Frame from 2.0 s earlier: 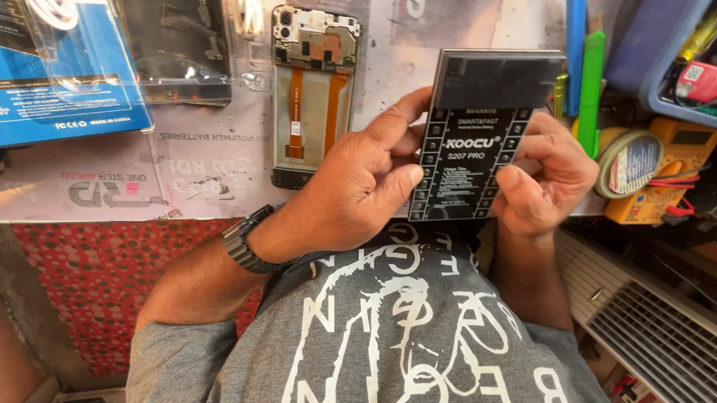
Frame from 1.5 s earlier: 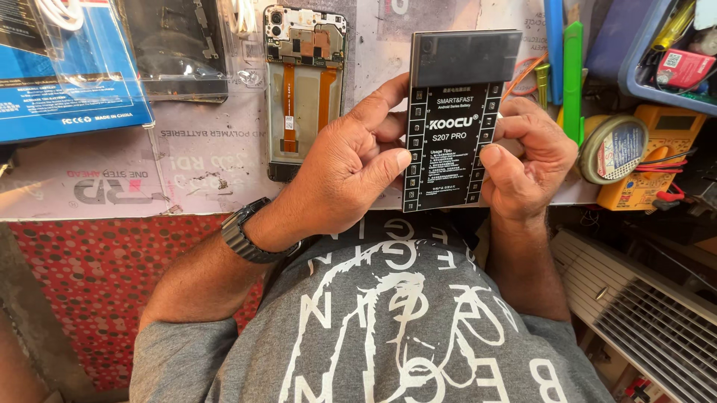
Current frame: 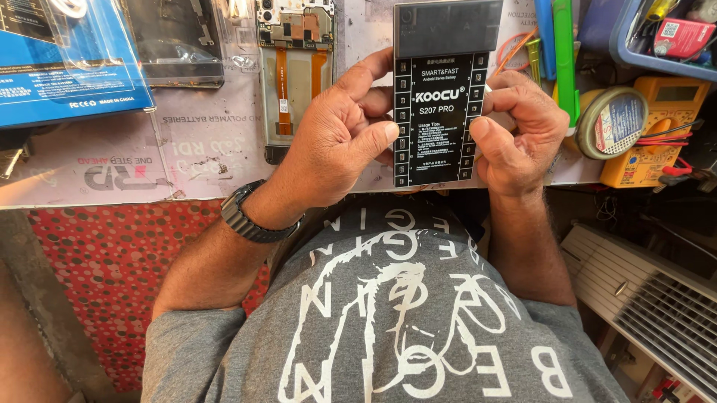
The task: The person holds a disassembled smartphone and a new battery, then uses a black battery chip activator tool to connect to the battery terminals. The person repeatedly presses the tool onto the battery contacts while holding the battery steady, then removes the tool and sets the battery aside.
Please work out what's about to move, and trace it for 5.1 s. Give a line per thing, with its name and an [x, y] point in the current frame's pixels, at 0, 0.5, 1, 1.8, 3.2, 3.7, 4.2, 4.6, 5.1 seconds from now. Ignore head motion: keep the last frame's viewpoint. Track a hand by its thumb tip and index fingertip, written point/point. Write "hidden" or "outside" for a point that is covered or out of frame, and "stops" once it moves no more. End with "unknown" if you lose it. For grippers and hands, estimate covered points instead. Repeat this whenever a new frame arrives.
black KOOCU battery activator board: [440, 95] [438, 97] [437, 95] [436, 95] [443, 97] [442, 93] [436, 85] [430, 82] [408, 150]
left hand: [392, 127]/[402, 50] [392, 126]/[398, 48] [392, 124]/[400, 46] [393, 124]/[402, 46] [395, 127]/[402, 49] [393, 125]/[400, 45] [404, 126]/[394, 41] [395, 129]/[381, 46] [401, 170]/[412, 136]
right hand: [479, 127]/[477, 108] [477, 127]/[477, 110] [477, 126]/[477, 109] [477, 127]/[476, 110] [485, 128]/[483, 110] [483, 126]/[479, 107] [494, 133]/[483, 105] [507, 132]/[496, 114] [469, 107]/[468, 98]

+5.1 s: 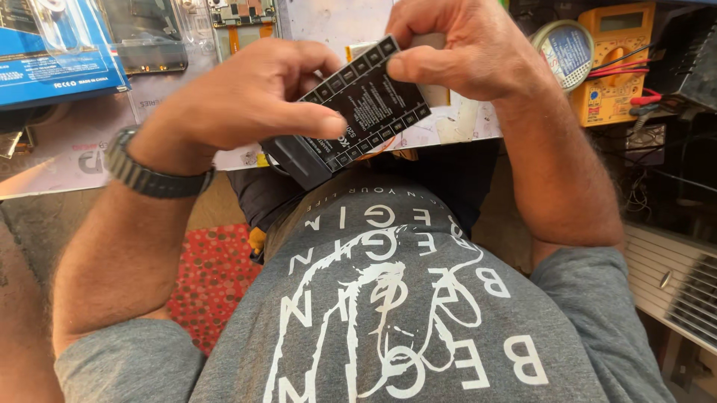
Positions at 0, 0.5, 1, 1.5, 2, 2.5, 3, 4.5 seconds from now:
black KOOCU battery activator board: [345, 115] [337, 94] [336, 84] [338, 90] [336, 114] [337, 119] stops
silver phone battery with yellow edges: [431, 92] [441, 66] [419, 59] [421, 57] [417, 56] [416, 54] [417, 49] [426, 56]
left hand: [332, 129]/[349, 102] [329, 88]/[313, 40] [332, 93]/[297, 51] [336, 59]/[339, 52] [361, 54]/[361, 37] [358, 58]/[360, 31] [361, 60]/[363, 29] [360, 60]/[363, 50]
right hand: [396, 66]/[397, 60] [442, 72]/[453, 44] [426, 73]/[441, 36] [438, 73]/[452, 43] [438, 71]/[448, 38] [437, 68]/[448, 37] [435, 62]/[457, 23] [445, 82]/[472, 49]

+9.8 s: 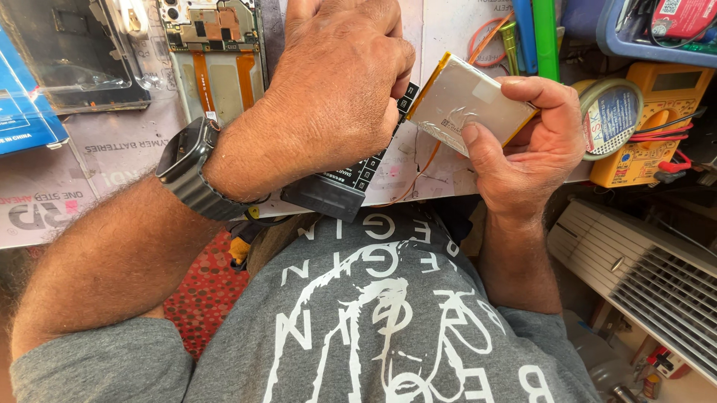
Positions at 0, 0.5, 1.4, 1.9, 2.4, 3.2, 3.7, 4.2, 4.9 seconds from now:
silver phone battery with yellow edges: [470, 106] [470, 106] [469, 105] [467, 105] [468, 107] [469, 106] [472, 107] [470, 109] [464, 122]
right hand: [473, 125]/[510, 95] [473, 123]/[513, 89] [471, 122]/[509, 92] [470, 123]/[508, 93] [469, 125]/[507, 96] [470, 124]/[509, 94] [473, 127]/[515, 90] [474, 127]/[513, 97] [467, 137]/[507, 114]

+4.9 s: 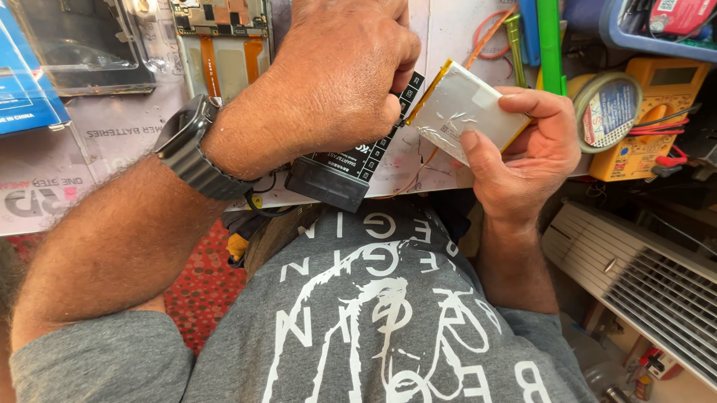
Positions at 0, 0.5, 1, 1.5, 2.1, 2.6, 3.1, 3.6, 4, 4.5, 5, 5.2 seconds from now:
silver phone battery with yellow edges: [467, 114] [467, 113] [466, 111] [466, 108] [466, 109] [466, 109] [467, 109] [467, 106] [468, 105] [469, 106] [482, 105] [484, 106]
left hand: [383, 94]/[386, 90] [388, 94]/[389, 88] [386, 99]/[389, 87] [384, 97]/[390, 88] [385, 97]/[397, 86] [387, 98]/[397, 84] [386, 100]/[403, 76] [387, 97]/[399, 80] [390, 98]/[397, 80] [397, 98]/[408, 66] [385, 86]/[396, 78] [383, 84]/[391, 79]
right hand: [470, 129]/[510, 107] [467, 128]/[505, 105] [468, 128]/[504, 104] [468, 126]/[504, 100] [468, 127]/[504, 101] [466, 127]/[503, 101] [467, 129]/[505, 101] [468, 127]/[503, 101] [468, 125]/[505, 99] [470, 126]/[510, 95] [486, 129]/[530, 100] [495, 123]/[538, 99]

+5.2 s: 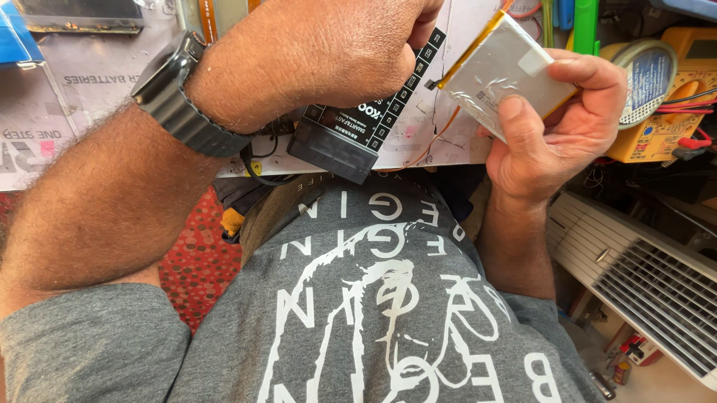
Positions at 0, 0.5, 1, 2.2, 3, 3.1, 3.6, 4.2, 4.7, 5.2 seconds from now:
black KOOCU battery activator board: [369, 113] [366, 109] [365, 109] [362, 121] [370, 109] [369, 100] [374, 76] [372, 77] [378, 73] [372, 84]
silver phone battery with yellow edges: [507, 76] [525, 65] [516, 68] [493, 69] [490, 49] [491, 43] [506, 23] [506, 26] [508, 31] [503, 38]
left hand: [399, 45]/[408, 40] [400, 35]/[405, 45] [387, 27]/[425, 6] [408, 47]/[423, 1] [417, 40]/outside [413, 39]/outside [415, 24]/outside [421, 16]/outside [426, 16]/outside [418, 24]/outside
right hand: [518, 95]/[568, 70] [531, 85]/[575, 65] [527, 86]/[569, 64] [499, 86]/[541, 62] [495, 64]/[535, 22] [494, 60]/[533, 18] [501, 43]/[544, 0] [504, 47]/[546, 5] [507, 50]/[548, 9] [500, 58]/[541, 19]

